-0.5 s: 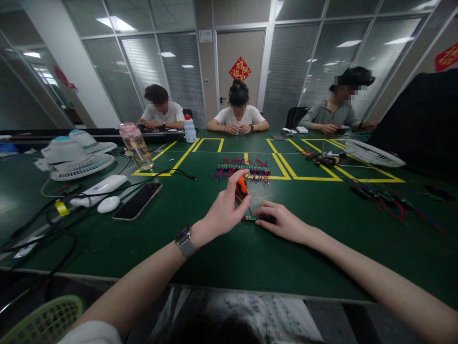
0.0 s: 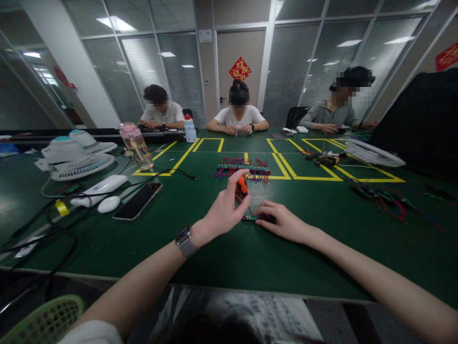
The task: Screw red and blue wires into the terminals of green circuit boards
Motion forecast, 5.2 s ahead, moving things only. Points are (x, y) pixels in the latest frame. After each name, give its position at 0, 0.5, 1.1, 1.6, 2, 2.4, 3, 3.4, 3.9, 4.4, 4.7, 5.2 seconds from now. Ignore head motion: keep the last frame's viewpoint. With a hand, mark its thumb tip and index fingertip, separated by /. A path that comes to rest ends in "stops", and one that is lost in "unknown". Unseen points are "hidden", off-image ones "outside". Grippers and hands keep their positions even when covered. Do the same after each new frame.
left hand: (249, 197)/(248, 170) (249, 198)/(248, 170) (248, 197)/(247, 170) (249, 198)/(248, 170) (249, 197)/(247, 169) (243, 191)/(246, 167) (243, 190)/(249, 172) (243, 191)/(249, 172) (244, 191)/(249, 174) (250, 194)/(251, 176) (247, 195)/(247, 170) (241, 187)/(250, 177)

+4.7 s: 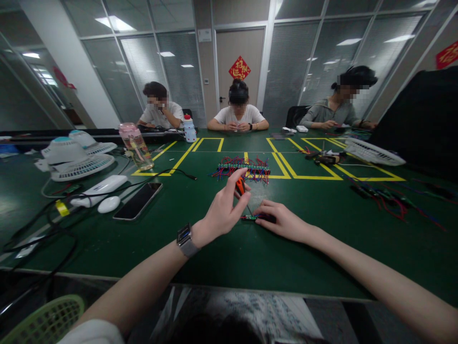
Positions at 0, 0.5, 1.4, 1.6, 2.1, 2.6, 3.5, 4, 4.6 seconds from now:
left hand: (247, 194)/(247, 169) (241, 186)/(250, 177) (242, 187)/(247, 178) (239, 186)/(245, 168) (241, 185)/(246, 170) (235, 183)/(242, 167) (237, 184)/(244, 171) (234, 183)/(244, 170) (238, 185)/(243, 177)

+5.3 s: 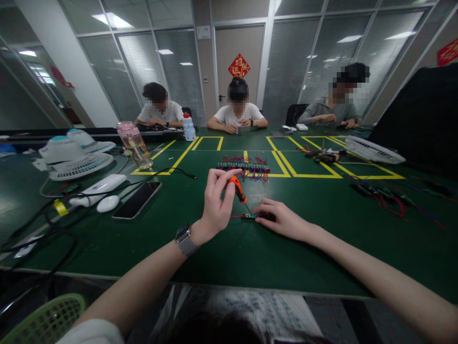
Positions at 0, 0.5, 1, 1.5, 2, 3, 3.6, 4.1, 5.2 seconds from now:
left hand: (232, 182)/(241, 172) (234, 182)/(242, 174) (236, 187)/(243, 169) (239, 188)/(245, 171) stops

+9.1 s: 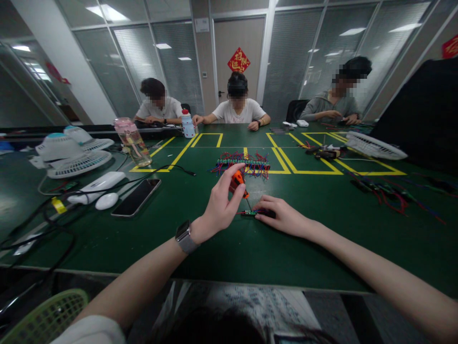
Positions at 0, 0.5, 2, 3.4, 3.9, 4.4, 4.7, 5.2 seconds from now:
left hand: (243, 185)/(244, 165) (243, 186)/(244, 166) (242, 185)/(243, 164) (229, 170)/(238, 160) (234, 171)/(240, 158) (239, 174)/(242, 165) stops

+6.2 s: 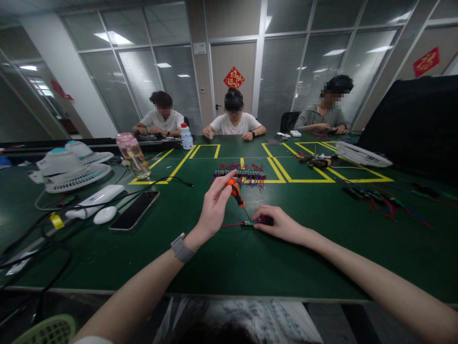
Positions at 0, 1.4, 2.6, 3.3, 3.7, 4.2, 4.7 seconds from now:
orange and black screwdriver: (238, 197) (238, 196) (238, 192) (230, 184) (235, 215) stops
left hand: (232, 185)/(238, 173) (236, 186)/(242, 169) (244, 180)/(241, 172) (239, 181)/(243, 172) (249, 224)/(244, 221) stops

